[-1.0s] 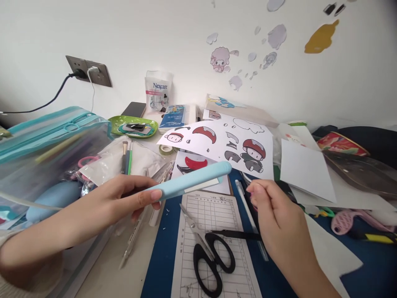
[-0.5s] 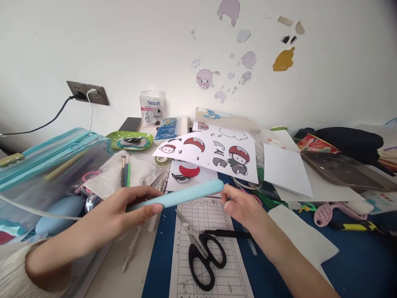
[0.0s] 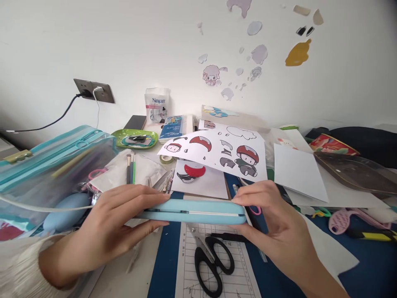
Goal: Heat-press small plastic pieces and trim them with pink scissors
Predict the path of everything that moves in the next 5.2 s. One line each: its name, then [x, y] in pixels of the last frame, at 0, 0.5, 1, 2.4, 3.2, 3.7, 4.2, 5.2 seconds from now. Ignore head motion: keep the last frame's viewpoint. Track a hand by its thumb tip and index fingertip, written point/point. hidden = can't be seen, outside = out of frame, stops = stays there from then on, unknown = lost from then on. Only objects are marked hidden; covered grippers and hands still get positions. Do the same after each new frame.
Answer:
light blue mini hair straightener: [189, 212] [183, 206] [186, 205] [183, 206] [189, 207] [194, 225] [194, 229] [195, 204]
black tweezers: [232, 238] [232, 238] [232, 238] [232, 238] [238, 240] [253, 205] [238, 214] [251, 205]
left hand: [165, 220]/[167, 202] [171, 211]/[173, 196] [178, 214]/[174, 197] [176, 214]/[174, 198] [171, 209]/[172, 193] [161, 213]/[169, 215] [170, 213]/[167, 223] [170, 209]/[174, 189]
right hand: [232, 215]/[233, 207] [229, 206]/[228, 202] [227, 207]/[228, 198] [234, 206]/[226, 203] [245, 236]/[244, 236] [258, 215]/[250, 213] [236, 214]/[227, 209] [253, 206]/[244, 203]

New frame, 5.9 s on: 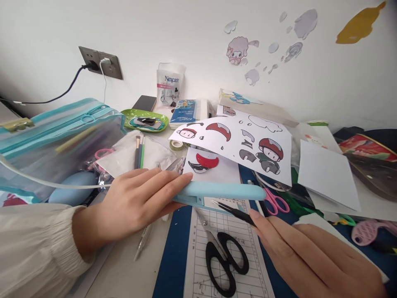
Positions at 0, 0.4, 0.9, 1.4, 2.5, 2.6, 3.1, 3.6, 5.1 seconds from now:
light blue mini hair straightener: [202, 195] [205, 192] [208, 193] [206, 191] [206, 188] [201, 183] [192, 177] [201, 192] [198, 186]
black tweezers: [243, 216] [248, 214] [255, 214] [249, 209] [257, 208] [261, 216] [233, 216] [236, 217] [236, 217]
left hand: [187, 201]/[189, 176] [187, 198]/[189, 176] [182, 199]/[188, 178] [183, 195]/[187, 178] [184, 195]/[186, 176] [184, 189]/[184, 173] [179, 185]/[181, 169] [192, 200]/[195, 187] unknown
right hand: [274, 257]/[254, 219] [270, 247]/[253, 221] [271, 233]/[259, 225] [259, 217]/[253, 211] [271, 220]/[266, 215] [274, 223]/[266, 218] [250, 214]/[247, 205] [257, 201]/[252, 192] [245, 191]/[245, 185]

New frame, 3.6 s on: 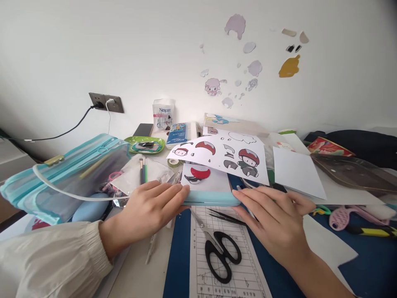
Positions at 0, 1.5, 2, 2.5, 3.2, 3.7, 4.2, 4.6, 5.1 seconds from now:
right hand: [240, 200]/[233, 193] [230, 194]/[229, 188] [234, 192]/[232, 188] [236, 193]/[230, 187] [237, 198]/[232, 194] [236, 199]/[233, 193] unknown

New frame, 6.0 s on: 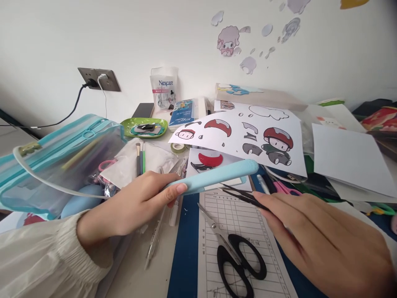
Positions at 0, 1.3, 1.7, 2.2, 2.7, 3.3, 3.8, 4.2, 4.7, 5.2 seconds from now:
light blue mini hair straightener: [205, 180] [205, 178] [206, 178] [206, 179] [206, 180] [198, 174] [202, 187] [199, 192] [214, 197] [219, 210]
black tweezers: [250, 199] [254, 207] [242, 199] [256, 207] [253, 209] [285, 190] [285, 176] [294, 182] [354, 194] [363, 223]
left hand: [190, 183]/[174, 204] [192, 181]/[176, 203] [193, 182]/[174, 203] [193, 183]/[173, 203] [192, 183]/[173, 201] [189, 177]/[169, 201] [195, 190]/[185, 198] [194, 196]/[189, 196] [194, 210]/[193, 190] [188, 221]/[191, 195]
right hand: [266, 211]/[255, 197] [258, 208]/[251, 207] [245, 203]/[238, 202] [253, 204]/[246, 205] [251, 206]/[245, 206] [285, 197]/[281, 189] [258, 175]/[282, 207] [252, 184]/[246, 185] [269, 203]/[263, 192] [269, 217]/[269, 205]

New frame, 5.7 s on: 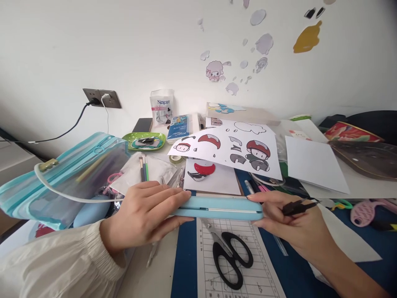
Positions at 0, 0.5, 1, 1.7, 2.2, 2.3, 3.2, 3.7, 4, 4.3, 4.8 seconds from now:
light blue mini hair straightener: [211, 208] [209, 198] [199, 184] [204, 190] [203, 190] [203, 189] [205, 191] [196, 177] [202, 180] [201, 189] [198, 182]
black tweezers: [298, 207] [284, 192] [243, 200] [231, 203] [232, 203] [232, 203] [234, 208] [236, 208] [252, 209] [280, 187] [285, 180]
small clear plastic piece: hidden hidden hidden [208, 198] [209, 198] [209, 197] [208, 198] [213, 199] [220, 201] hidden hidden
left hand: [191, 217]/[192, 196] [190, 213]/[188, 184] [190, 183]/[181, 218] [194, 191]/[183, 220] [194, 191]/[182, 219] [194, 190]/[181, 218] [195, 194]/[182, 218] [188, 182]/[177, 203] [192, 193]/[184, 185] [186, 200]/[182, 187] [184, 186]/[177, 195]
right hand: [249, 214]/[245, 197] [264, 205]/[256, 174] [253, 201]/[246, 198] [247, 208]/[241, 205] [247, 208]/[240, 205] [245, 207]/[239, 203] [239, 208]/[234, 205] [244, 210]/[238, 209] [252, 209]/[244, 205] [279, 192]/[277, 192] [283, 188]/[284, 190]

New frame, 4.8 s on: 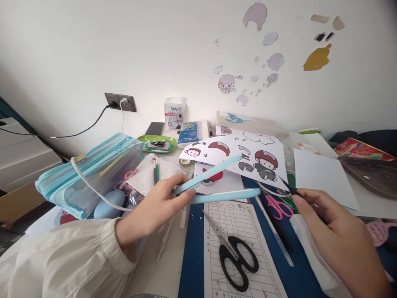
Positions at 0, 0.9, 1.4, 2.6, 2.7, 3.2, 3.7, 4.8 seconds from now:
light blue mini hair straightener: [210, 185] [197, 169] [203, 170] [185, 150] [186, 149] [188, 150] [188, 151] [136, 135]
black tweezers: [293, 191] [292, 199] [273, 203] hidden hidden hidden hidden hidden
left hand: [197, 187]/[189, 196] [181, 180]/[184, 186] [200, 192]/[188, 184] [178, 168]/[172, 165] [178, 168]/[172, 165] [179, 170]/[173, 165] [179, 169]/[174, 165] [123, 135]/[122, 126]
right hand: [291, 199]/[292, 201] [290, 202]/[289, 202] [270, 206]/[273, 212] [197, 222]/[198, 214] [199, 223]/[200, 214] [197, 225]/[199, 216] [233, 215]/[234, 209] [244, 214]/[241, 220]

